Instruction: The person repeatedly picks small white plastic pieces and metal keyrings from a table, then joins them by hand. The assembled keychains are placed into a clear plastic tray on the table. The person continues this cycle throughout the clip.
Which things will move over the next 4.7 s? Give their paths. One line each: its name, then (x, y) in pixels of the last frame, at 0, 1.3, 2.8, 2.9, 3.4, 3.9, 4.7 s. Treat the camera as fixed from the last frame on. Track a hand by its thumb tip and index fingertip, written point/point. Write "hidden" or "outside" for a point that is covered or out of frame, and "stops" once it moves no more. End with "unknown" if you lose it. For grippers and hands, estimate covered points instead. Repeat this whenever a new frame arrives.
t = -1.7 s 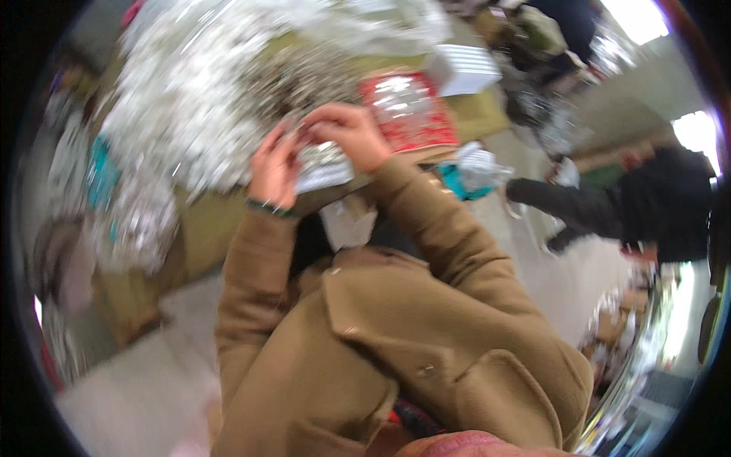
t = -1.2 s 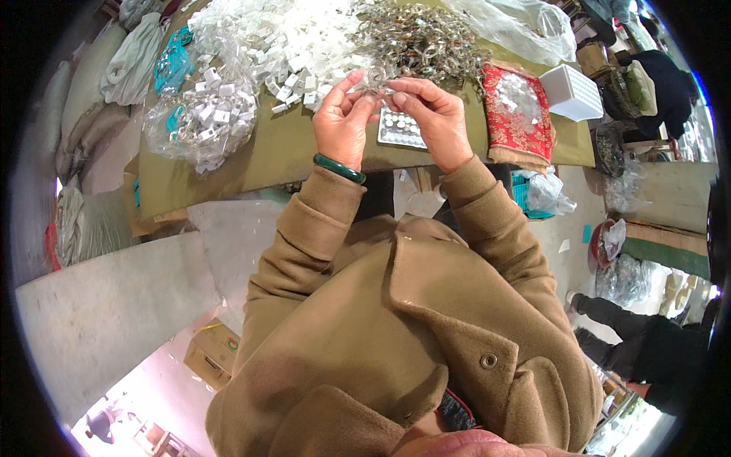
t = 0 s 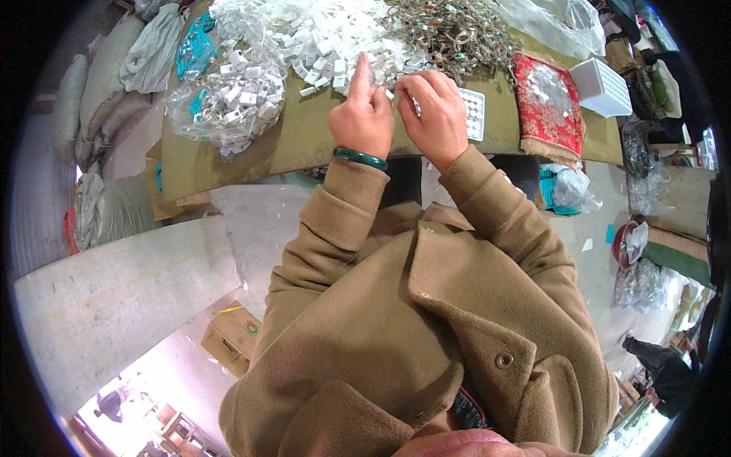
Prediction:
metal keyring with clasp: (388, 93) (376, 103) (373, 116) (375, 116) (386, 126) (368, 105) (369, 115)
metal keyring with clasp: (411, 103) (384, 101) (380, 98) (382, 99) (394, 112) (380, 102) (384, 98)
left hand: (379, 89)/(363, 55) (372, 99)/(346, 79) (361, 97)/(370, 97) (363, 97)/(373, 99) (381, 102)/(386, 109) (368, 100)/(375, 98) (364, 105)/(375, 103)
right hand: (403, 94)/(402, 84) (387, 112)/(385, 103) (390, 88)/(384, 85) (391, 87)/(385, 84) (394, 94)/(385, 89) (404, 94)/(389, 90) (405, 90)/(398, 86)

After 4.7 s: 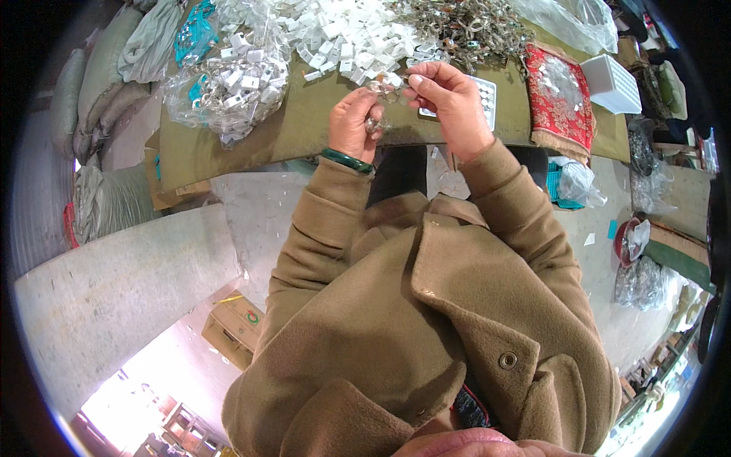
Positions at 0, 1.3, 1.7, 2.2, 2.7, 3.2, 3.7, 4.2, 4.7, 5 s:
metal keyring with clasp: (378, 101) (384, 119) (373, 117) (344, 115) (339, 110) stops
metal keyring with clasp: (394, 83) (390, 90) (415, 92) (410, 92) (428, 117) (433, 117) (437, 121) (441, 126) (447, 127) (451, 124)
small white plastic casing: hidden hidden hidden hidden hidden hidden hidden (340, 50) (419, 101) (425, 96)
left hand: (373, 90)/(384, 88) (377, 85)/(385, 91) (367, 82)/(373, 87) (343, 83)/(339, 72) (420, 113)/(421, 115) (430, 115)/(429, 112) (397, 95)/(400, 86) (341, 49)/(338, 44) (411, 96)/(415, 103) (428, 105)/(433, 95)
right hand: (416, 76)/(409, 72) (402, 100)/(396, 91) (417, 91)/(414, 82) (425, 95)/(420, 83) (442, 112)/(433, 96) (442, 110)/(440, 106) (452, 105)/(452, 102) (444, 110)/(451, 112) (446, 108)/(448, 107) (453, 107)/(451, 106)

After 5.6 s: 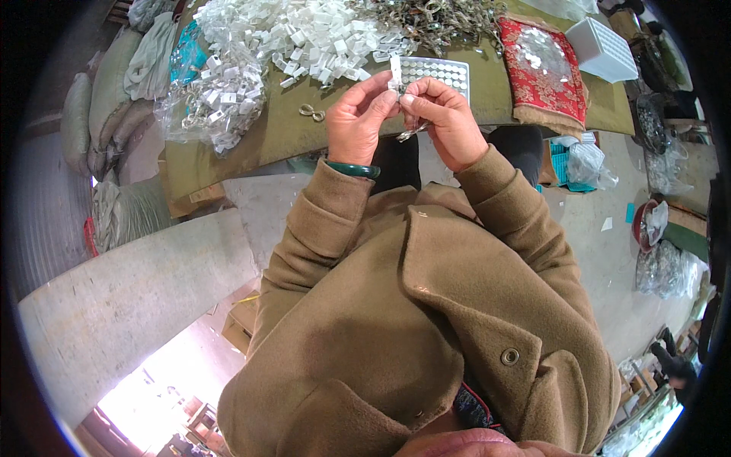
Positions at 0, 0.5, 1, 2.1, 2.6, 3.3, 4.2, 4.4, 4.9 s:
metal keyring with clasp: (408, 117) (407, 119) (401, 110) (417, 125) (425, 122) (436, 124) (433, 128) (424, 126) (419, 125)
small white plastic casing: (396, 72) (390, 82) (378, 90) (417, 110) (424, 102) (423, 97) (422, 100) (421, 106) (413, 102)
left hand: (388, 93)/(386, 74) (388, 94)/(389, 90) (371, 94)/(382, 91) (414, 124)/(421, 120) (418, 116)/(425, 109) (419, 113)/(426, 108) (419, 115)/(423, 108) (416, 126)/(420, 115) (410, 118)/(412, 111)
right hand: (408, 97)/(408, 99) (405, 106)/(402, 99) (404, 103)/(408, 98) (467, 89)/(467, 83) (467, 93)/(468, 88) (461, 93)/(457, 85) (432, 115)/(437, 106) (430, 122)/(430, 115) (427, 118)/(420, 112)

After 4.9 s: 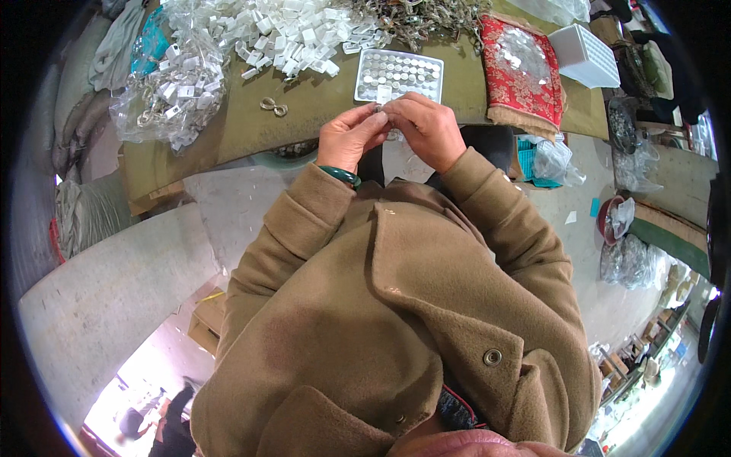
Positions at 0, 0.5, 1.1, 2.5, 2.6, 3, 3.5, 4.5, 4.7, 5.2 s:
metal keyring with clasp: (387, 122) (380, 121) (387, 120) (393, 130) (392, 129) (391, 139) (405, 142) (374, 132) (377, 131) (402, 122)
small white plastic casing: (383, 97) (374, 95) (381, 93) (392, 102) (391, 102) (389, 115) (409, 127) (384, 114) (383, 112) (403, 94)
left hand: (379, 115)/(381, 106) (365, 104)/(374, 105) (375, 110)/(383, 103) (373, 112)/(383, 107) (371, 107)/(380, 106) (371, 109)/(384, 114) (397, 117)/(407, 125) (386, 115)/(386, 103) (386, 115)/(384, 103) (407, 98)/(407, 92)
right hand: (397, 115)/(390, 109) (403, 88)/(397, 82) (393, 102)/(391, 93) (395, 97)/(378, 99) (394, 102)/(377, 96) (394, 129)/(388, 101) (412, 137)/(410, 112) (500, 94)/(500, 86) (504, 88)/(504, 84) (506, 78)/(507, 77)

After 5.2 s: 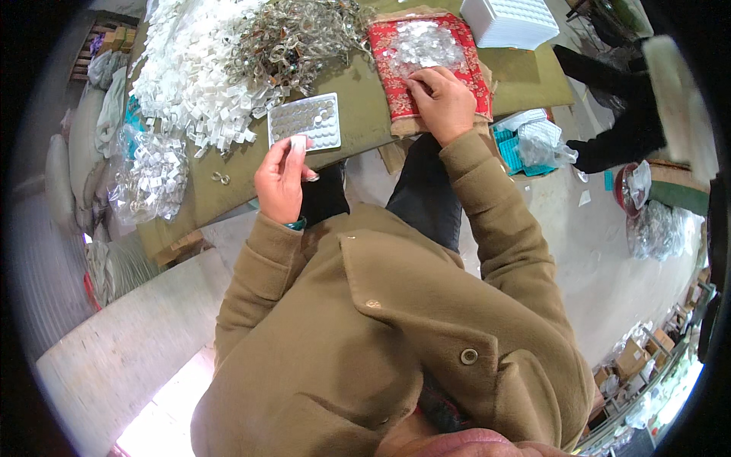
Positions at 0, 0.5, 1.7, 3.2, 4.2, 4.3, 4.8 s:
metal keyring with clasp: (220, 178) (220, 178) (220, 178) (220, 178) (228, 174) (230, 174) (251, 158)
metal keyring with clasp: (304, 169) (379, 136) (335, 167) (264, 203) (234, 210) (236, 210) (262, 197)
small white plastic casing: (298, 144) (379, 114) (334, 141) (250, 184) hidden hidden hidden
left hand: (300, 148)/(305, 139) (364, 113)/(385, 113) (317, 141)/(337, 139) (240, 176)/(248, 171) (220, 175)/(225, 177) (224, 175)/(228, 178) (252, 166)/(251, 165)
right hand: (412, 81)/(416, 79) (435, 76)/(433, 76) (378, 113)/(377, 113) (269, 158)/(266, 155) (231, 160)/(228, 156) (231, 162)/(226, 157) (253, 157)/(257, 157)

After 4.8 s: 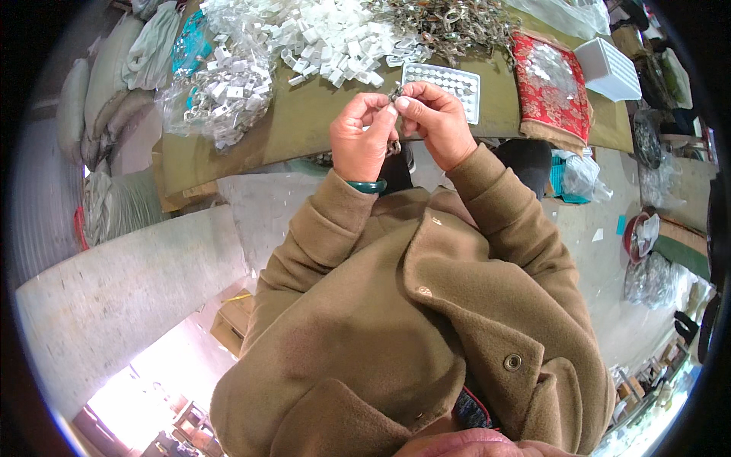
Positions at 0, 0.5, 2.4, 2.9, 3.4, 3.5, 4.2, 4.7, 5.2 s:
metal keyring with clasp: (395, 101) (382, 97) (464, 104) (465, 108) (470, 112) (471, 112) (470, 113) (477, 115) (461, 103)
metal keyring with clasp: (392, 146) (381, 128) (445, 156) (446, 160) (451, 159) (452, 159) (453, 159) (459, 161) (433, 120)
left hand: (392, 109)/(390, 108) (384, 87)/(381, 83) (464, 107)/(462, 106) (465, 109)/(463, 109) (470, 112)/(469, 114) (470, 114)/(470, 116) (469, 116)/(469, 118) (474, 119)/(477, 119) (455, 111)/(454, 110)
right hand: (402, 100)/(402, 102) (464, 65)/(459, 45) (532, 133)/(530, 109) (544, 112)/(549, 96) (571, 117)/(571, 101) (562, 115)/(562, 100) (516, 117)/(509, 107) (541, 111)/(534, 109) (467, 109)/(468, 102)

